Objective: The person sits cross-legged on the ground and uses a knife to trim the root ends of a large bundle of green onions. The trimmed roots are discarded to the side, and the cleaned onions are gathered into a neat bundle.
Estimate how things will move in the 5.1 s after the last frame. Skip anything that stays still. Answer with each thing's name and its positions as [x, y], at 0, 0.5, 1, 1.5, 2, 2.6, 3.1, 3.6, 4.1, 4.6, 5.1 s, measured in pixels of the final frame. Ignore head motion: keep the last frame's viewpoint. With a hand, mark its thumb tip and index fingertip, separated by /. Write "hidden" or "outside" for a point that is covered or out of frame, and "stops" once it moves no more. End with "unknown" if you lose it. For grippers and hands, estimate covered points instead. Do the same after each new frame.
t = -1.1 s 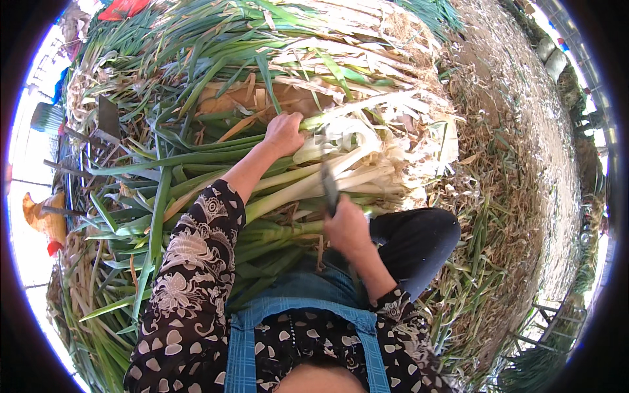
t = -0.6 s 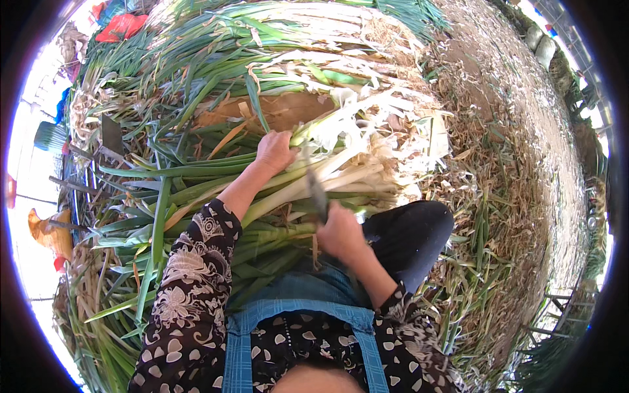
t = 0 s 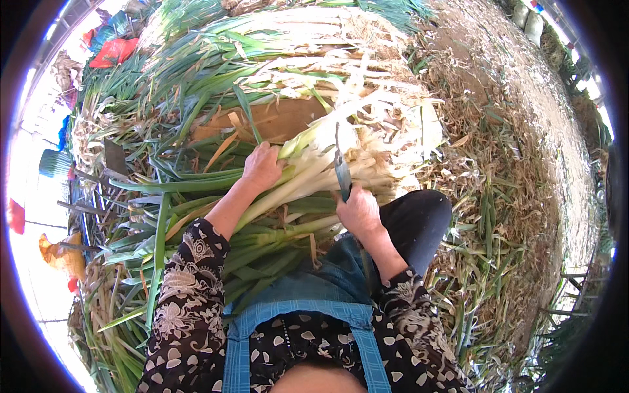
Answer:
knife with dark handle: [341, 167] [348, 174] [346, 174] [346, 175] [345, 179] [308, 189] [315, 179] [320, 173] [314, 175] [324, 172] [348, 163]
long green onion: [291, 148] [275, 168] [273, 183] [264, 189] [264, 189] [264, 189] [264, 189] [264, 189] [264, 189] [264, 189] hidden
long green onion: hidden hidden hidden hidden [288, 112] [280, 137] [285, 142] [286, 128] [286, 131] [277, 149] [264, 176]
left hand: [283, 162]/[277, 156] [265, 183]/[262, 172] [261, 201]/[263, 185] [261, 119]/[257, 112] [283, 118]/[279, 105] [272, 143]/[267, 140] [280, 156]/[271, 149] [279, 130]/[271, 127] [288, 142]/[274, 132] [273, 169]/[262, 158] [258, 195]/[253, 183]
right hand: [334, 198]/[350, 197] [339, 200]/[357, 202] [346, 192]/[361, 200] [340, 205]/[351, 204] [340, 207]/[349, 204] [303, 213]/[318, 211] [313, 207]/[328, 207] [316, 201]/[332, 201] [313, 200]/[328, 199] [325, 198]/[341, 196] [343, 187]/[358, 191]

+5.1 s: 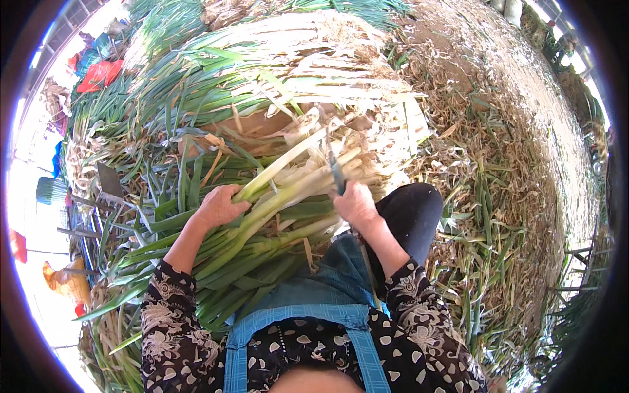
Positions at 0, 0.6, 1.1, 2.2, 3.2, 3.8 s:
knife with dark handle: [334, 165] [344, 168] [328, 168] [350, 169] [362, 206] [466, 233]
long green onion: [253, 187] [251, 192] [249, 183] [249, 193] [256, 207] [275, 178]
left hand: [249, 206]/[243, 194] [243, 212]/[239, 203] [243, 191]/[240, 181] [243, 197]/[245, 199] [247, 216]/[240, 212] [284, 179]/[271, 172]
right hand: [331, 189]/[347, 192] [340, 188]/[352, 191] [335, 189]/[343, 190] [343, 185]/[356, 194] [353, 229]/[364, 230] [457, 230]/[460, 228]

